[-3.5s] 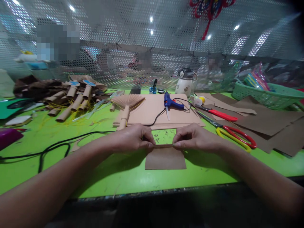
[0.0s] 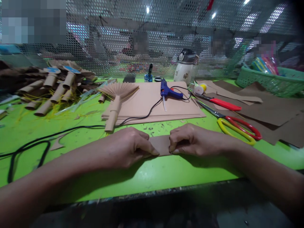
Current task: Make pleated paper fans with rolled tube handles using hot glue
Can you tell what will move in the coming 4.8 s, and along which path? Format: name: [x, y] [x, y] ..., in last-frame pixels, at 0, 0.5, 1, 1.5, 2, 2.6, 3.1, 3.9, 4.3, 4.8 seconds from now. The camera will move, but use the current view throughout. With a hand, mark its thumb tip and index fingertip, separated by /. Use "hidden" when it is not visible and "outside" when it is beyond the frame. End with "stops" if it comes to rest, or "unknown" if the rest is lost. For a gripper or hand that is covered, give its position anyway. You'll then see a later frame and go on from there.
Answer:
brown paper sheet with pleats: [161, 146] [160, 146] [161, 145] [161, 144] [159, 148] [157, 148] [157, 146] [159, 149] [157, 161] [157, 165]
right hand: [177, 152]/[176, 157] [175, 151]/[170, 154] unknown

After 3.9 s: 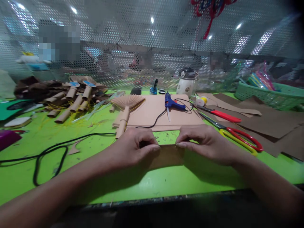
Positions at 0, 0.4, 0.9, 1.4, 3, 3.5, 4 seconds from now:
brown paper sheet with pleats: [166, 156] [165, 168] [165, 170] [164, 171] hidden [167, 172] [161, 165]
left hand: [158, 146]/[155, 154] [157, 156]/[146, 167] [152, 158]/[150, 169] [156, 159]/[155, 165] unknown
right hand: [179, 145]/[180, 150] [178, 154]/[181, 158] [174, 159]/[180, 165] [172, 158]/[171, 164] unknown

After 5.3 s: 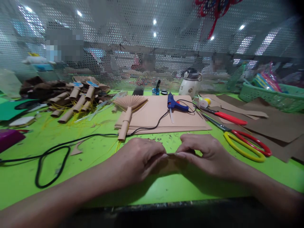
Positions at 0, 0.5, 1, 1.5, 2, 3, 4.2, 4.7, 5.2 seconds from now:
brown paper sheet with pleats: [169, 163] [168, 159] [169, 159] [166, 155] [193, 191] [167, 171] [167, 168] [165, 161] [166, 162]
left hand: [165, 157]/[158, 165] [160, 153]/[157, 159] [152, 151]/[150, 157] [158, 145]/[151, 153] [168, 159]/[168, 167] [163, 157]/[161, 163] [152, 162]/[152, 168] [165, 148]/[150, 161] [167, 155]/[157, 165]
right hand: [178, 154]/[181, 160] [179, 155]/[177, 157] [178, 152]/[182, 159] [180, 144]/[176, 151] [188, 169]/[176, 166] [170, 162]/[169, 163] [181, 164]/[183, 169] [178, 160]/[180, 166] [174, 158]/[173, 154]

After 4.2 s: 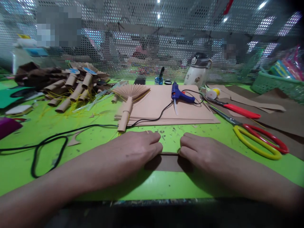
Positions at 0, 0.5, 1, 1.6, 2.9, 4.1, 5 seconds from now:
brown paper sheet with pleats: [169, 162] [168, 156] [169, 157] [171, 154] [208, 181] [178, 161] [169, 162]
left hand: [154, 156]/[153, 162] [168, 142]/[151, 156] [170, 149]/[159, 159] [163, 150]/[157, 158] [172, 159]/[164, 168] [173, 136]/[174, 142] [163, 153]/[163, 156]
right hand: [184, 158]/[186, 164] [183, 156]/[184, 161] [178, 153]/[176, 149] [183, 151]/[181, 155] [204, 160]/[187, 150] [184, 154]/[188, 161] [171, 153]/[169, 157]

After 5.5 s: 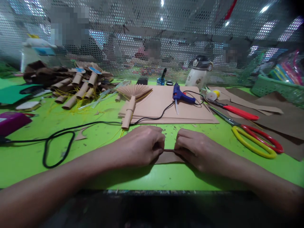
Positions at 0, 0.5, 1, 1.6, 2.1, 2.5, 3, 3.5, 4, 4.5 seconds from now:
brown paper sheet with pleats: [169, 156] [169, 156] [170, 158] [169, 148] [168, 148] [173, 150] [172, 151] [171, 149] [170, 147] [185, 146]
left hand: [159, 148]/[158, 156] [155, 148]/[150, 159] unknown
right hand: [176, 150]/[178, 155] [184, 154]/[187, 159] [191, 156]/[191, 160] [187, 146]/[185, 154] [185, 144]/[181, 149] [178, 149]/[175, 149] [181, 147]/[181, 151] [186, 144]/[186, 150] [184, 143]/[189, 149] [200, 132]/[184, 126]

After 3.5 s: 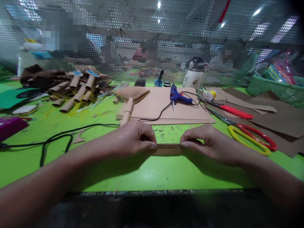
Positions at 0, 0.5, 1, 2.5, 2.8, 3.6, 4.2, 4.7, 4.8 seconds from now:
brown paper sheet with pleats: [169, 149] [168, 148] [181, 146] [168, 154] stops
left hand: [153, 146]/[152, 151] [152, 145]/[149, 148] [162, 148]/[157, 150] [159, 143]/[159, 149] [160, 148]/[158, 154] [159, 150]/[157, 155] [154, 151]/[149, 158] [143, 152]/[150, 159] unknown
right hand: [183, 144]/[183, 150] [181, 143]/[186, 149] [195, 132]/[180, 126] [173, 152]/[174, 153] [173, 149]/[173, 154] [173, 151]/[172, 156] [180, 155]/[181, 160] [184, 157]/[181, 163] [184, 158]/[180, 164]

